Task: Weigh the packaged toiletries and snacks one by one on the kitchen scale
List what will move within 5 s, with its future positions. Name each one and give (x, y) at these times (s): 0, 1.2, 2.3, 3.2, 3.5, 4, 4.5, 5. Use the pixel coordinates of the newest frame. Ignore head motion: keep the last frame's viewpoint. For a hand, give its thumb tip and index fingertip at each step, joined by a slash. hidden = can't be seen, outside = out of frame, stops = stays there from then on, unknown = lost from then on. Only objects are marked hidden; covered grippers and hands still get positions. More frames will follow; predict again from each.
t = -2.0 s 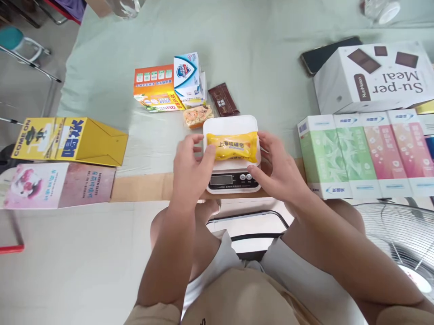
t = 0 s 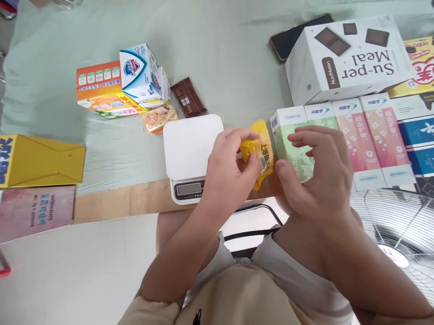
yellow soap packet: (258, 153) (261, 142) (254, 154) stops
clear-wrapped pastry snack: (159, 118) (159, 118) (141, 116) (198, 137) (242, 132) (237, 142) stops
brown wrapped snack bar: (189, 97) (189, 97) (189, 97) (189, 97) (189, 97) (189, 97) (189, 97) (185, 87)
left hand: (251, 155)/(258, 140) (265, 171)/(272, 163) (119, 124)/(124, 123) (200, 157)/(188, 144) (225, 167)/(225, 151) (191, 149)/(191, 141) (166, 139)/(172, 137) (158, 140)/(162, 136)
right hand: (279, 161)/(284, 143) (275, 162)/(273, 155) (164, 133)/(149, 114) (215, 168)/(213, 135) (238, 151)/(234, 120) (235, 153)/(236, 136) (189, 110)/(193, 99) (193, 106)/(190, 83)

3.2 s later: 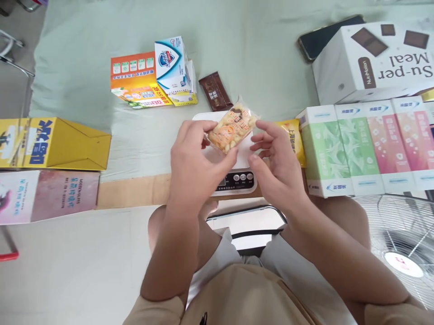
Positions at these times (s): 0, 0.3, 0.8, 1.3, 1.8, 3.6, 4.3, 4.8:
clear-wrapped pastry snack: (232, 127) (278, 124) (267, 135) (264, 138) stops
brown wrapped snack bar: (216, 92) (216, 92) (216, 92) (216, 92) (213, 80) (282, 182) (273, 182) (276, 179)
left hand: (232, 148)/(223, 133) (260, 157)/(262, 141) (229, 137)/(228, 130) (200, 127)/(204, 126) (192, 128)/(195, 125) (238, 151)/(233, 136) (217, 142)/(214, 133) (210, 124)/(199, 122)
right hand: (247, 158)/(249, 126) (272, 143)/(271, 111) (265, 145)/(265, 129) (218, 102)/(221, 92) (219, 100)/(217, 77) (291, 187)/(292, 194) (283, 194)/(285, 202) (274, 203)/(282, 209)

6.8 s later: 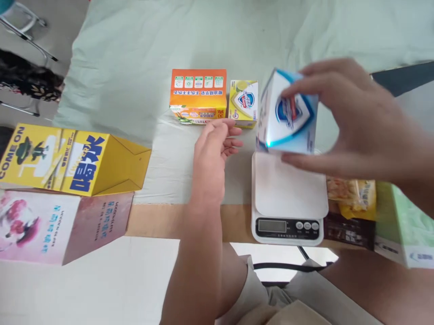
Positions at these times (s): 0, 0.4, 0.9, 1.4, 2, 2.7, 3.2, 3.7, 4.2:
white and blue Safeguard soap box: (288, 113) (306, 190) (315, 190) (318, 196) (373, 126) (372, 136) stops
yellow Safeguard soap box: (243, 102) (243, 102) (243, 102) (243, 102) (243, 102) (243, 102) (246, 103) (332, 186) (321, 187)
left hand: (225, 118)/(236, 126) (298, 174)/(288, 164) (326, 233)/(316, 176) (333, 223)/(345, 171) (379, 217)/(416, 175) (308, 157)/(307, 148) (252, 143)/(245, 135) (307, 177)/(297, 152) (322, 206)/(319, 164)
right hand: (278, 152)/(273, 103) (308, 231)/(304, 181) (336, 198)/(315, 175) (322, 186)/(292, 177) (354, 145)/(351, 110) (334, 138)/(313, 116) (243, 125)/(237, 90) (316, 203)/(329, 162) (370, 225)/(397, 197)

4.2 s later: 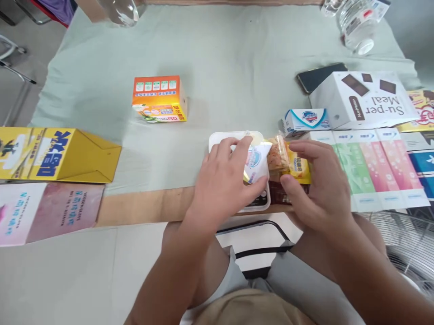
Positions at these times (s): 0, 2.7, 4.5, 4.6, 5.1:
yellow Safeguard soap box: (254, 160) (317, 113) stops
orange soap pack: (159, 98) (160, 103) (238, 140) (227, 133) (288, 52)
left hand: (256, 175)/(249, 142) (113, 110)/(149, 109) (242, 173)/(218, 119) (238, 168)/(209, 117) (296, 76)/(283, 30)
right hand: (278, 177)/(282, 151) (175, 120)/(159, 100) unknown

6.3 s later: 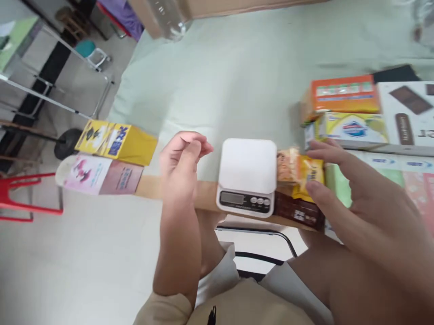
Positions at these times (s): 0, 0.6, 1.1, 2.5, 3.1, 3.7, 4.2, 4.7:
large yellow COME ON WATER box: (115, 142) (111, 138) (166, 140) (254, 146) (249, 144) (256, 73) (269, 90) (279, 95)
left hand: (201, 132)/(204, 143) (40, 185)/(45, 157) (57, 168)/(75, 157) (200, 142)/(213, 133) (211, 136)/(218, 135) (229, 63)/(237, 67) (244, 82)/(245, 85) (236, 74)/(239, 82)
right hand: (304, 182)/(301, 157) (124, 166)/(112, 140) (173, 162)/(154, 138) (287, 179)/(301, 141) (274, 182)/(289, 141) (300, 177)/(313, 137) (306, 167)/(312, 141) (302, 167)/(307, 140)

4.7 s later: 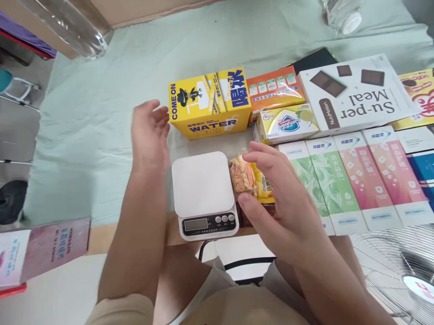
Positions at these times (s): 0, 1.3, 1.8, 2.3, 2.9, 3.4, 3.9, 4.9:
pink glass cup box: (39, 253) (43, 248) (133, 225) (192, 174) (194, 174) (214, 153) (200, 138) (204, 143)
white kitchen scale: (204, 195) (204, 195) (204, 195) (204, 195) (205, 217) (203, 212) (193, 217) (193, 217)
left hand: (152, 98)/(161, 106) outside (59, 255)/(81, 213) (129, 198)/(156, 174) (190, 215)/(175, 180) (193, 212)/(181, 182) (158, 185)/(139, 133) (172, 172)/(175, 145)
right hand: (238, 194)/(238, 162) (42, 282)/(12, 263) (157, 249)/(122, 238) (217, 221)/(208, 181) (209, 212)/(197, 176) (231, 199)/(223, 158) (213, 177)/(198, 146) (225, 167)/(210, 144)

